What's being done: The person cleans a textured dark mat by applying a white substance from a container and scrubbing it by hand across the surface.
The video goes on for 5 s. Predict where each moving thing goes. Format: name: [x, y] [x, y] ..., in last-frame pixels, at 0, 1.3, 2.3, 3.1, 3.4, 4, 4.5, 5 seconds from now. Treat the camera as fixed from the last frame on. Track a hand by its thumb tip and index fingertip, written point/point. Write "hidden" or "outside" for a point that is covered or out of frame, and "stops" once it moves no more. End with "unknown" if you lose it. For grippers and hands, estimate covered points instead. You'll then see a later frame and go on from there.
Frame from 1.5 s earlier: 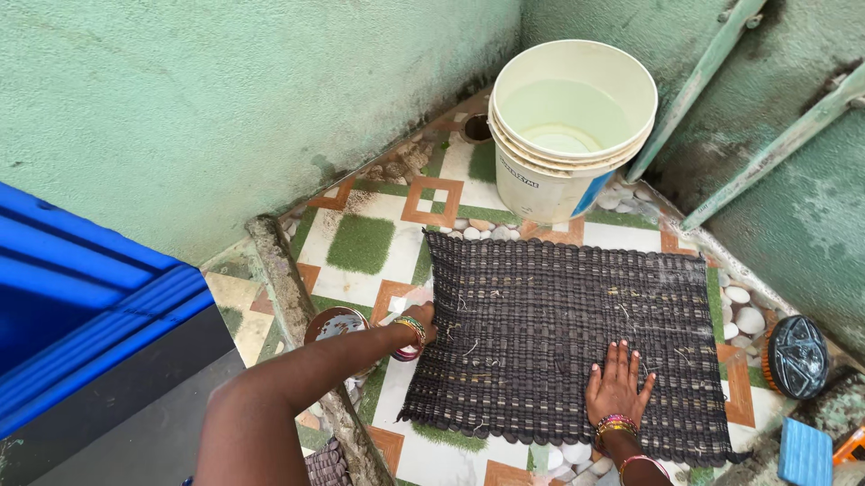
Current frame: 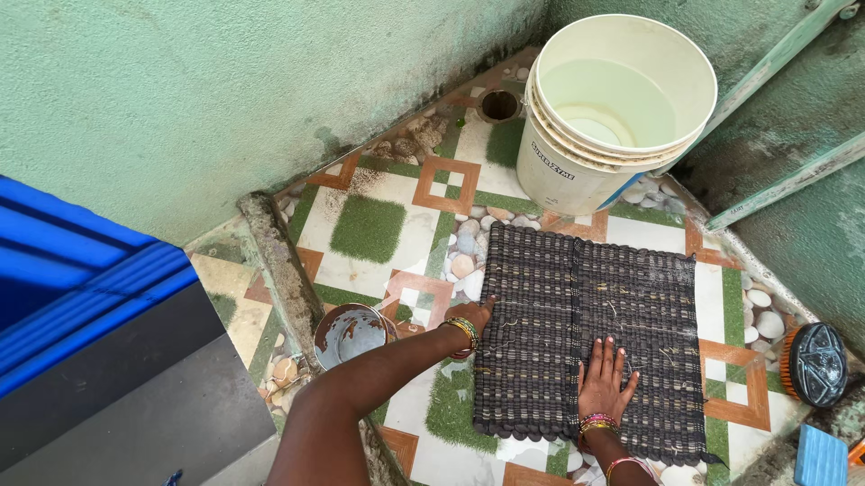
small brown paint tin: [354, 339] [415, 338] [365, 343] [364, 352] stops
left hand: [472, 332]/[489, 297] [398, 368]/[412, 355] [413, 377]/[401, 367] [536, 434]/[554, 396] [549, 435]/[565, 393] stops
right hand: [582, 361]/[599, 337] [537, 320]/[543, 344] [534, 312]/[539, 333] [505, 339]/[498, 309] [515, 289]/[522, 256] stops

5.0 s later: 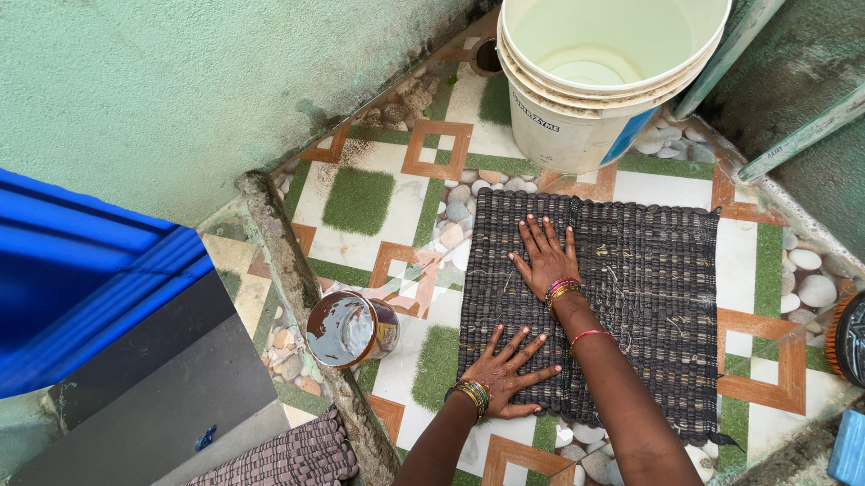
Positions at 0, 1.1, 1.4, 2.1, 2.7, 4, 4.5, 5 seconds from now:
left hand: [541, 411]/[559, 369] [541, 411]/[559, 370] [536, 395]/[548, 352] [511, 339]/[484, 303] stops
right hand: [512, 257]/[521, 224] [512, 258]/[521, 224] [514, 257]/[522, 224] [514, 256]/[526, 224] [670, 254]/[618, 223] [662, 254]/[615, 224] [639, 251]/[604, 232] [634, 252]/[602, 235]

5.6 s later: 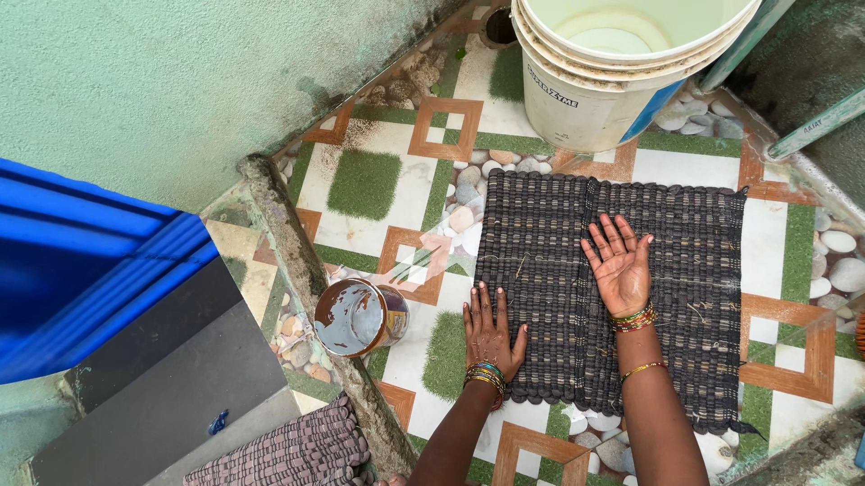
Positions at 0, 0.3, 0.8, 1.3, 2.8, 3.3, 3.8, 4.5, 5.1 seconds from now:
dark woven mat: [610, 296] [610, 296] [610, 296] [610, 296] [598, 303] [591, 308] [578, 278] [589, 274] [584, 289]
left hand: [521, 324]/[495, 287] [523, 324]/[496, 287] [520, 323]/[493, 286] [525, 329]/[500, 293] [560, 289]/[566, 289] [459, 292]/[473, 286] [435, 287]/[437, 278] [418, 301]/[443, 281] [415, 287]/[430, 258]
right hand: [650, 236]/[616, 216] [553, 248]/[561, 223] [536, 259]/[552, 232] [683, 331]/[713, 304] [671, 335]/[700, 310] [670, 341]/[699, 314] [705, 284]/[730, 250] [695, 254]/[741, 233] [704, 285]/[752, 268]

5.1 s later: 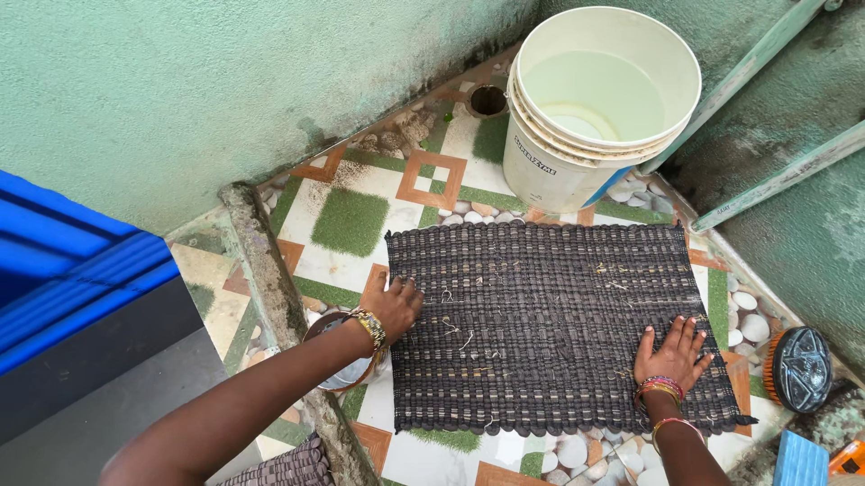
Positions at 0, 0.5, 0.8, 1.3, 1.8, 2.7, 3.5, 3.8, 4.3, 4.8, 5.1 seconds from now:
small brown paint tin: [339, 348] [340, 344] [373, 346] [410, 358] [331, 333] stops
left hand: [403, 318]/[419, 292] [340, 393]/[361, 370] [358, 386]/[379, 375] [435, 408]/[433, 403] [364, 361]/[377, 346] [398, 380]/[429, 334] [453, 349]/[440, 313] [452, 344]/[411, 316] [448, 344]/[409, 320] [430, 350]/[405, 323] [435, 348]/[410, 320]
right hand: [651, 328]/[684, 315] [646, 325]/[681, 315] [498, 328]/[508, 303] [492, 316]/[492, 336] [504, 317]/[508, 340] [540, 370]/[555, 331] [768, 417]/[846, 416] [628, 338]/[669, 329] [569, 265]/[597, 234] [414, 306]/[416, 274] [602, 249]/[630, 232]

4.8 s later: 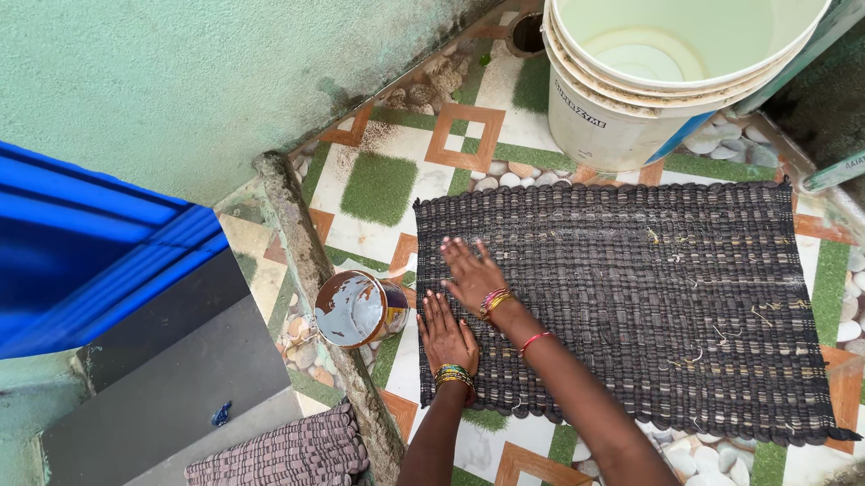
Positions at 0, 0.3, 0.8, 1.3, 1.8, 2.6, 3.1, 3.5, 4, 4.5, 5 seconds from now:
right hand: [444, 278]/[448, 243] [671, 215]/[714, 192] [416, 257]/[414, 226] [607, 214]/[649, 198] [655, 263]/[686, 234] [676, 272]/[710, 253] [643, 274]/[690, 260] [550, 304]/[577, 269] [628, 286]/[670, 258] [581, 291]/[591, 272] [589, 284]/[591, 281]

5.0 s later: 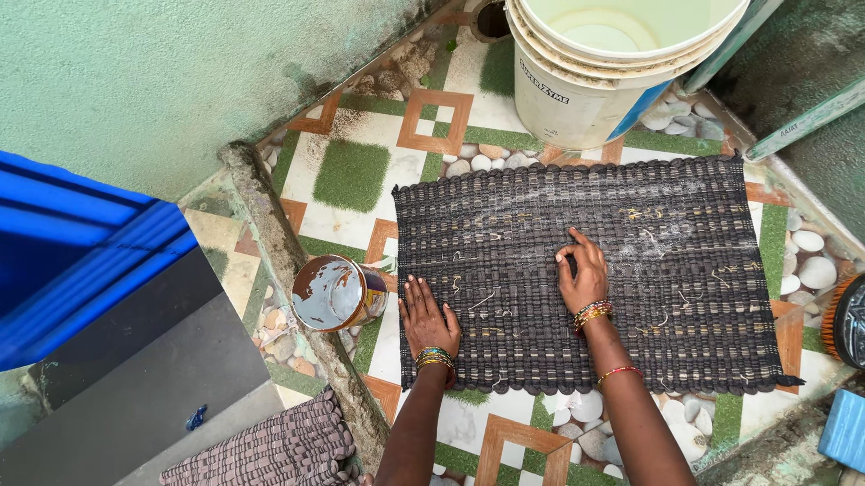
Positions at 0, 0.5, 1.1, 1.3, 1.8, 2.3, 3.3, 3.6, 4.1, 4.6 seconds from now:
right hand: [561, 259]/[562, 256] [578, 254]/[578, 251] [578, 262]/[575, 258] [564, 264]/[565, 259] [576, 260]/[573, 256] [534, 276]/[537, 281] [489, 257]/[500, 221] [682, 192]/[730, 184] [439, 221]/[454, 188] [633, 192]/[676, 183]

